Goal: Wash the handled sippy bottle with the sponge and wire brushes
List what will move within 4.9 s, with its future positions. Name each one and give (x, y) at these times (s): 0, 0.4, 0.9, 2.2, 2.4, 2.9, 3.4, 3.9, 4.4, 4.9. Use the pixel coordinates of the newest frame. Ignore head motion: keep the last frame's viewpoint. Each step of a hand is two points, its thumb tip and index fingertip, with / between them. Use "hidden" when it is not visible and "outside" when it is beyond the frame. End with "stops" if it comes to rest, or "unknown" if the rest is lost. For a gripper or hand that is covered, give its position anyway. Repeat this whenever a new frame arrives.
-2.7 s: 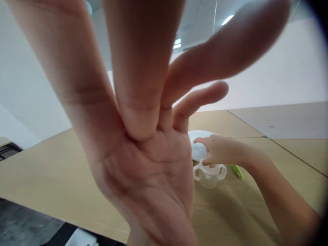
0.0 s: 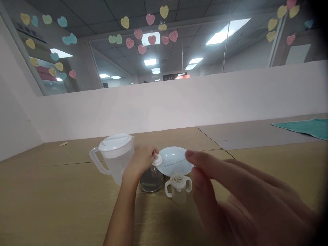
white screw lid with nipple and straw: (159, 159) (169, 142) (170, 140) (180, 176) stops
right hand: (194, 174)/(180, 156) (163, 150)/(160, 131) (163, 145)/(163, 133) (178, 179)/(179, 170) (177, 180)/(176, 172) (184, 176)/(178, 166) (181, 190)/(176, 181) (186, 178)/(186, 164) (176, 176)/(175, 170) (174, 173)/(181, 171)

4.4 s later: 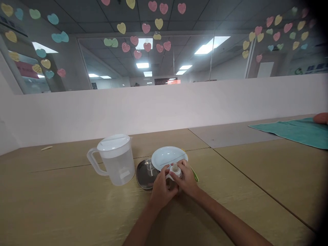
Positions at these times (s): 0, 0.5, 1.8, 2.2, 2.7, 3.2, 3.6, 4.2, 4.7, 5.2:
clear dome bottle cap: (149, 165) (149, 165) (150, 160) (173, 166) (174, 170) (174, 169) (174, 169) (174, 168) (177, 167) (183, 160)
left hand: (175, 185)/(170, 167) (175, 185)/(167, 166) (155, 163)/(144, 158) (173, 173)/(172, 160) (175, 178)/(174, 164) (174, 177)/(173, 164) (173, 180)/(172, 165) (176, 180)/(173, 170) (179, 182)/(173, 170) (181, 183)/(172, 168)
right hand: (173, 172)/(172, 167) (171, 170)/(177, 168) (169, 174)/(175, 167) (170, 175)/(178, 159) (172, 177)/(174, 162) (170, 174)/(173, 162) (172, 176)/(172, 162) (175, 171)/(175, 157) (177, 173)/(179, 159) (183, 162)/(180, 152)

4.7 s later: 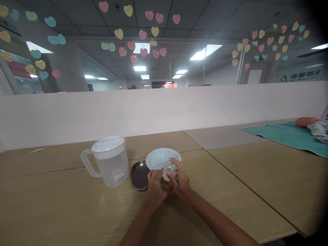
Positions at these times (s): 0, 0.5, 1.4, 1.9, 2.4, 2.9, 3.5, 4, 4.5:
white screw lid with nipple and straw: (168, 175) (168, 174) (167, 173) (167, 172) (169, 168) (178, 143) (167, 157) (165, 161) (166, 157)
clear dome bottle cap: (170, 167) (177, 161) (159, 162) stops
right hand: (170, 173)/(172, 160) (177, 163)/(174, 154) (168, 171)/(166, 164) (175, 165)/(172, 157) (174, 167)/(172, 156) (175, 145)/(176, 139) (168, 162)/(165, 156) (162, 167)/(166, 162) (163, 159)/(167, 157)

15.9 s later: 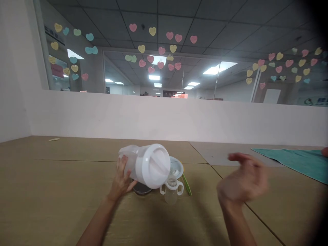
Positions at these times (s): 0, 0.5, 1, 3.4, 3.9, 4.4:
translucent pitcher with white lid: (145, 165) (121, 155) (118, 160) stops
green-handled sponge brush: (187, 184) (187, 175) (186, 173) (189, 177) (187, 177) (186, 176)
left hand: (138, 176)/(131, 170) (129, 167)/(106, 160) (127, 168)/(106, 161) unknown

